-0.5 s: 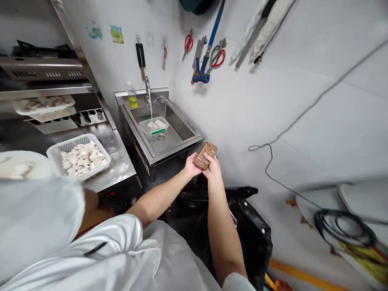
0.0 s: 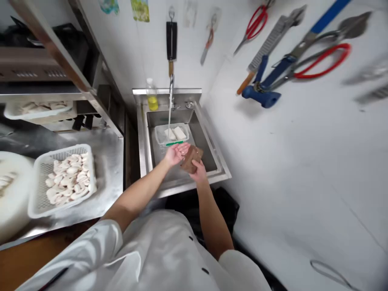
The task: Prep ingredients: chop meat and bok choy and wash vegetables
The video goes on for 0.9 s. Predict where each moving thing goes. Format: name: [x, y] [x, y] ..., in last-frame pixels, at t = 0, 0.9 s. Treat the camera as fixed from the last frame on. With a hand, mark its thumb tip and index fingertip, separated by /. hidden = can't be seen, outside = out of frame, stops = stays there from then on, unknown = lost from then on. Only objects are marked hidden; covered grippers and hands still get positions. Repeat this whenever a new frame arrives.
brown rectangular block of meat: [192, 158] [198, 146]
left hand: [179, 144]/[186, 143] [172, 147]/[173, 149]
right hand: [191, 161]/[192, 155] [198, 145]/[198, 145]

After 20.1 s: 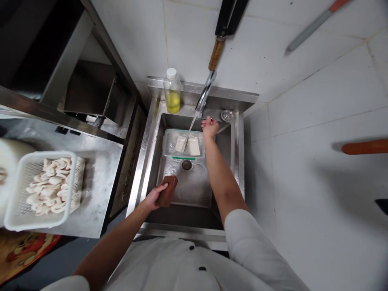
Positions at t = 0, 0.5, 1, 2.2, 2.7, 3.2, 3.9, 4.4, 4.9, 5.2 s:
brown rectangular block of meat: hidden [162, 208] [105, 262] hidden hidden outside outside outside outside outside
right hand: [209, 113]/[206, 119] [187, 187]/[189, 187] [178, 204]/[179, 202] outside outside outside outside outside outside outside

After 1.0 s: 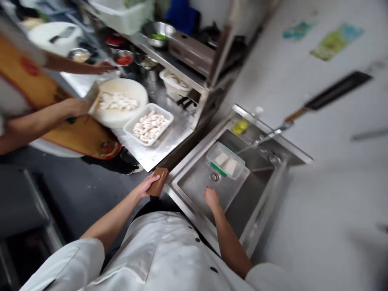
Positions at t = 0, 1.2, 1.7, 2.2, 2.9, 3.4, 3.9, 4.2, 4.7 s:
brown rectangular block of meat: [158, 182] hidden hidden outside [57, 27] [58, 36] stops
cleaver with dark handle: [64, 34] [64, 34] [64, 34] [64, 34] [60, 30] [45, 28] [38, 22] stops
right hand: [206, 192]/[204, 193] [21, 166]/[13, 162] [22, 114]/[20, 113] [41, 72]/[42, 73] [55, 41]/[62, 42] [35, 37]/[40, 40] [28, 31]/[33, 34] stops

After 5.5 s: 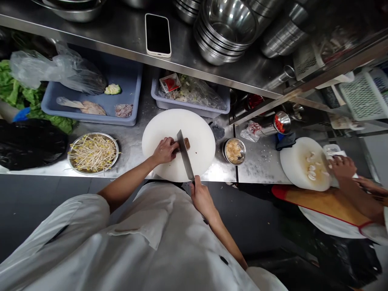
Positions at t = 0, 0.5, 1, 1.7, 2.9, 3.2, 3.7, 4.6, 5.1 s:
cleaver with dark handle: [186, 157] [182, 159] [178, 161] [193, 155] [197, 152] [205, 157] [212, 157] [196, 157] [187, 169]
empty steel bowl: [228, 21] [228, 21] [228, 21] [228, 21] [233, 25] [216, 50] outside [174, 120] [173, 118]
left hand: [174, 154]/[178, 147] [171, 154]/[174, 149] [168, 155]/[171, 152] [162, 149]/[165, 150] [237, 36]/[237, 19] [203, 76]/[197, 77] [241, 40]/[233, 28] [165, 134]/[167, 138] [184, 154]/[175, 141]
right hand: [192, 185]/[192, 183] [188, 187]/[187, 185] [184, 188]/[184, 186] [193, 188]/[194, 183] [206, 182]/[205, 175] [215, 184]/[212, 179] [218, 181]/[214, 177] [204, 174]/[204, 177] [193, 178]/[194, 180]

